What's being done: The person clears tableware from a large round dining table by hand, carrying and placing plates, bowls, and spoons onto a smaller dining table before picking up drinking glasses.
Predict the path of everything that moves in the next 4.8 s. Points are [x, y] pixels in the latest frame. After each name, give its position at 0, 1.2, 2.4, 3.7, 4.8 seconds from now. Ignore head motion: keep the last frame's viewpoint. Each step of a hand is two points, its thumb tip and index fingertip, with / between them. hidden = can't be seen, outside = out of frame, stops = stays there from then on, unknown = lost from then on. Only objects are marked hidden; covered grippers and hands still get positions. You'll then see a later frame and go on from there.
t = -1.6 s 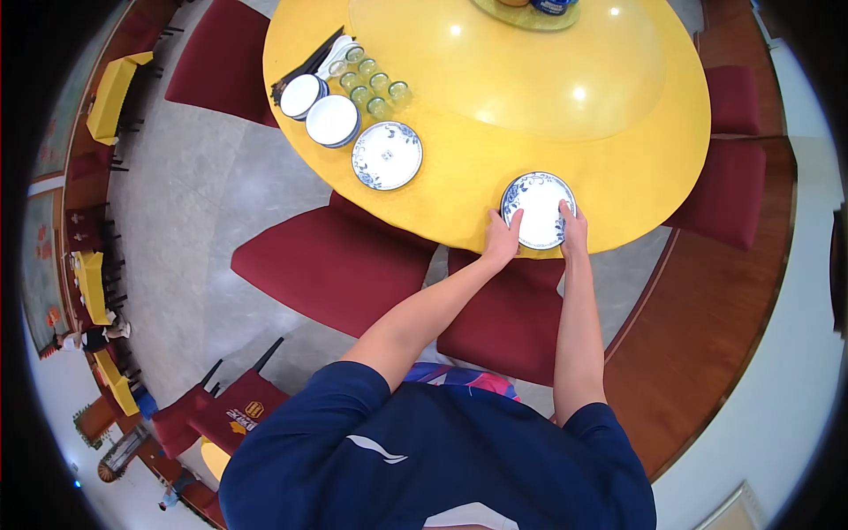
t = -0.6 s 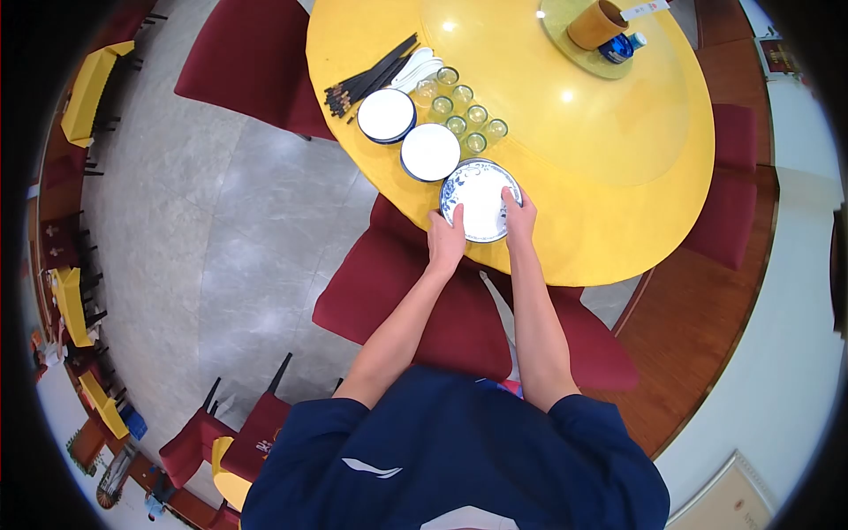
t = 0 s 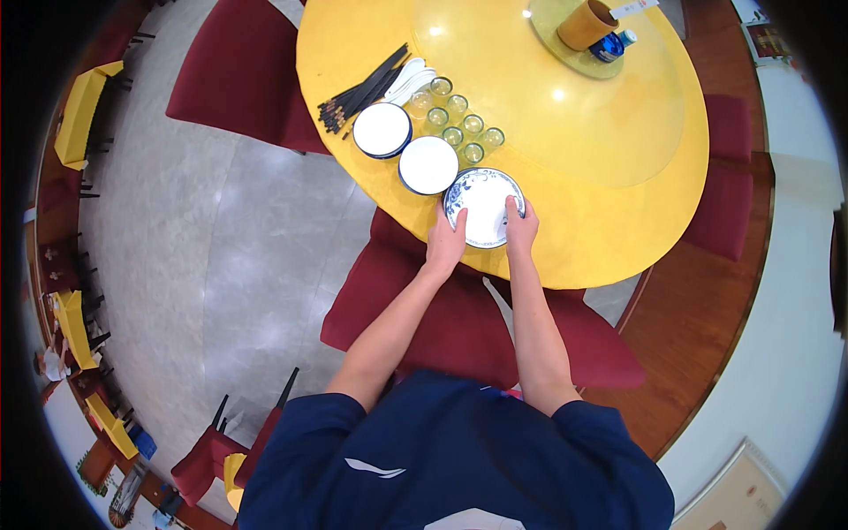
left hand: [465, 211]/[443, 199] [459, 230]/[444, 227] [467, 224]/[439, 197] [453, 221]/[439, 208] [448, 228]/[428, 208]

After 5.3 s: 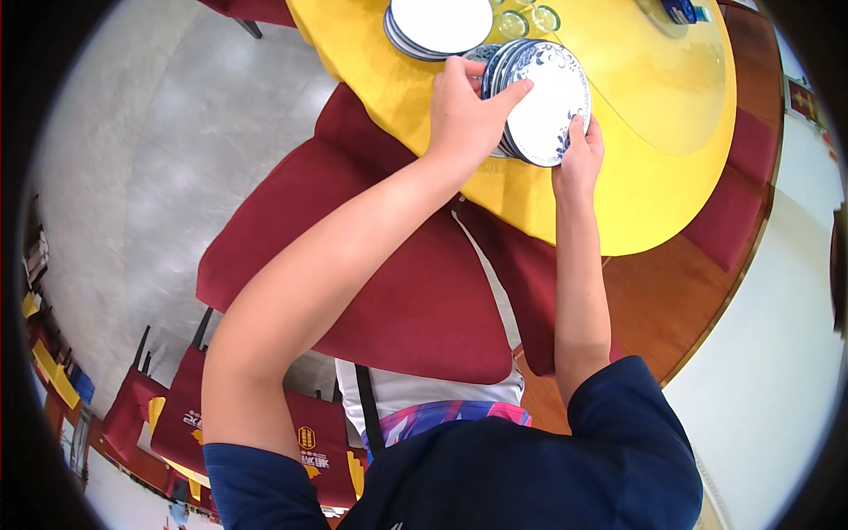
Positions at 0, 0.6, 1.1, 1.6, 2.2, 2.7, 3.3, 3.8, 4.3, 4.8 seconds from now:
stack of blue-and-white floral plates: [542, 103] [572, 95] [652, 169] [651, 165] [664, 493] outside hidden hidden hidden hidden
left hand: [524, 89]/[480, 75] [549, 58]/[529, 35] [632, 187]/[639, 109] [637, 183]/[647, 103] [662, 490]/[695, 436] [154, 512]/[130, 478] unknown
right hand: [578, 116]/[573, 105] [617, 119]/[612, 103] [661, 188]/[650, 146] [662, 192]/[654, 151] [696, 450]/[712, 397] [165, 515]/[127, 477] unknown

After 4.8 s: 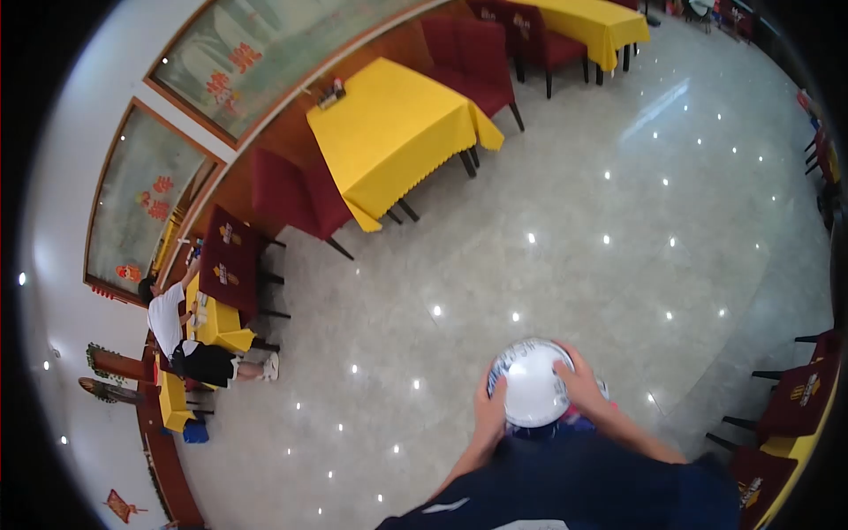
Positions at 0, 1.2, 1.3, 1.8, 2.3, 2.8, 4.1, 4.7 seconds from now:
stack of blue-and-white floral plates: [533, 383] [383, 119] [380, 113] [376, 107] stops
left hand: [503, 377]/[498, 362] [373, 120]/[369, 122] [371, 114]/[367, 116] [368, 107]/[365, 106] [366, 117]/[366, 115] [363, 171]/[362, 160] [631, 384]/[627, 384] [659, 442]/[654, 438]
right hand: [557, 358]/[554, 341] [390, 107]/[392, 103] [387, 103]/[389, 100] [384, 100]/[386, 96] [413, 115]/[421, 115] [436, 268]/[439, 274] [426, 415]/[425, 411] outside

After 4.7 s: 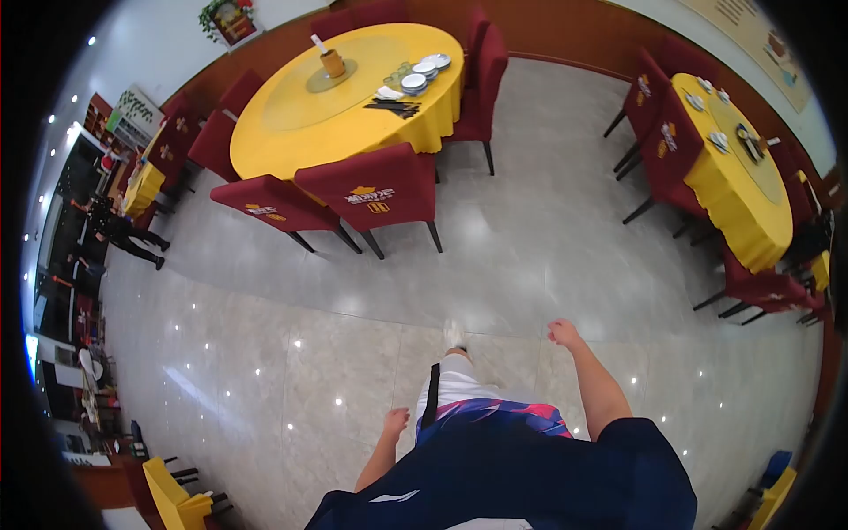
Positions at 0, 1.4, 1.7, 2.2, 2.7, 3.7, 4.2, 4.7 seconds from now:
stack of small white bowls with blue rims: [413, 82] [413, 74] [412, 75] [395, 40] [378, 41] [416, 443] outside outside
left hand: [407, 408]/[409, 410] [407, 87]/[398, 94] [408, 87]/[402, 91] [396, 56]/[390, 58] [379, 73]/[367, 82] [438, 434]/[429, 454] outside outside
right hand: [549, 325]/[548, 328] [417, 77]/[421, 85] [418, 84]/[421, 87] [407, 54]/[408, 54] [379, 55]/[366, 56] [404, 425]/[396, 441] outside outside

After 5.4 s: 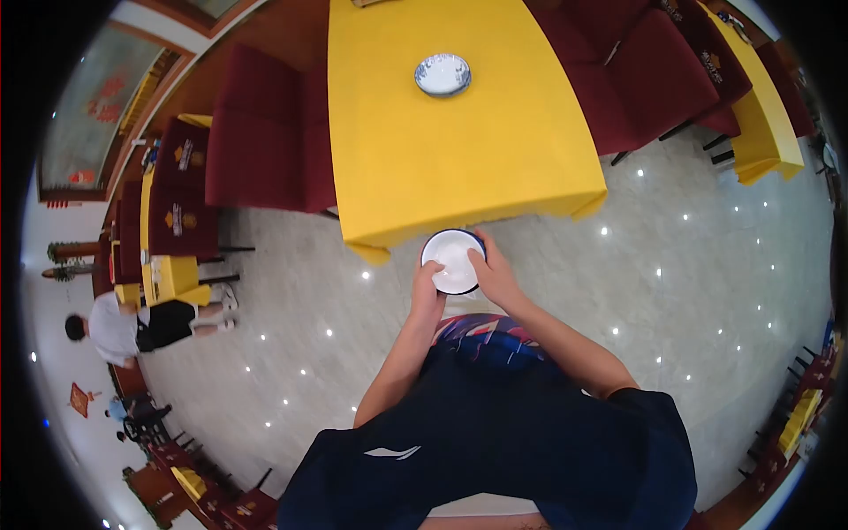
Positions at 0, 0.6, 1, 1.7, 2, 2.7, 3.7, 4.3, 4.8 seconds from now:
stack of small white bowls with blue rims: [453, 261] [374, 70] [377, 55] [398, 94] hidden hidden hidden hidden hidden
left hand: [439, 267]/[440, 243] [377, 97]/[384, 86] [382, 80]/[387, 73] [497, 238]/[500, 244] [542, 350]/[538, 344] outside outside stops
right hand: [476, 247]/[480, 227] [397, 97]/[410, 101] [396, 86]/[411, 96] [523, 433]/[523, 423] [460, 496]/[465, 491] [412, 524]/[411, 517] outside outside outside

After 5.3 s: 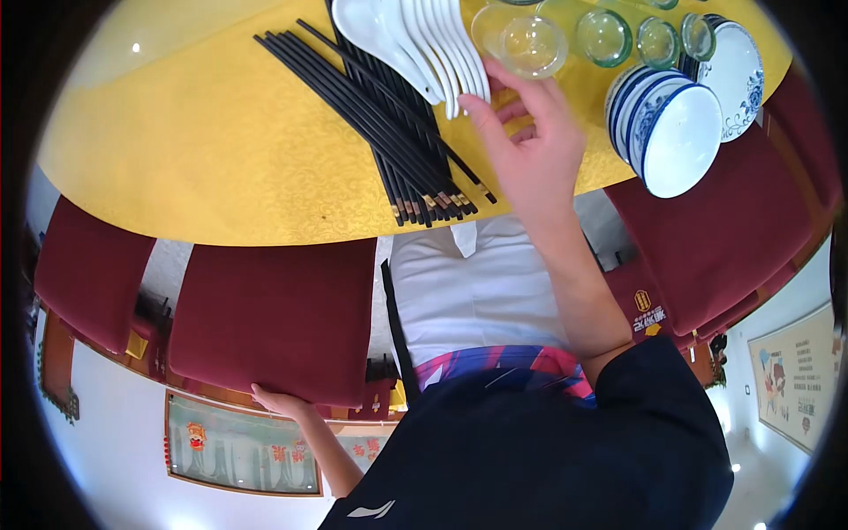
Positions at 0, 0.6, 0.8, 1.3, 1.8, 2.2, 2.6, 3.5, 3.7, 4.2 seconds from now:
bunch of white ceramic spoons: [452, 48] [466, 52] [469, 54] [509, 115] [481, 175] [372, 262] [337, 315] [444, 448] [481, 464] [541, 449]
left hand: [252, 385]/[251, 380] [253, 386]/[258, 372] [249, 374]/[226, 385] [502, 128]/[432, 69] [493, 159]/[465, 54] [318, 230]/[294, 170] [264, 274]/[287, 272] [399, 435]/[425, 449] [434, 455]/[464, 465] [506, 448]/[530, 449]
right hand: [467, 103]/[489, 76] [480, 108]/[503, 85] [484, 111]/[506, 86] [533, 182]/[559, 148] [523, 248]/[551, 204] [438, 309]/[436, 285] [447, 224]/[467, 196] [616, 371]/[635, 340] [718, 277]/[754, 244] [776, 178]/[796, 147]

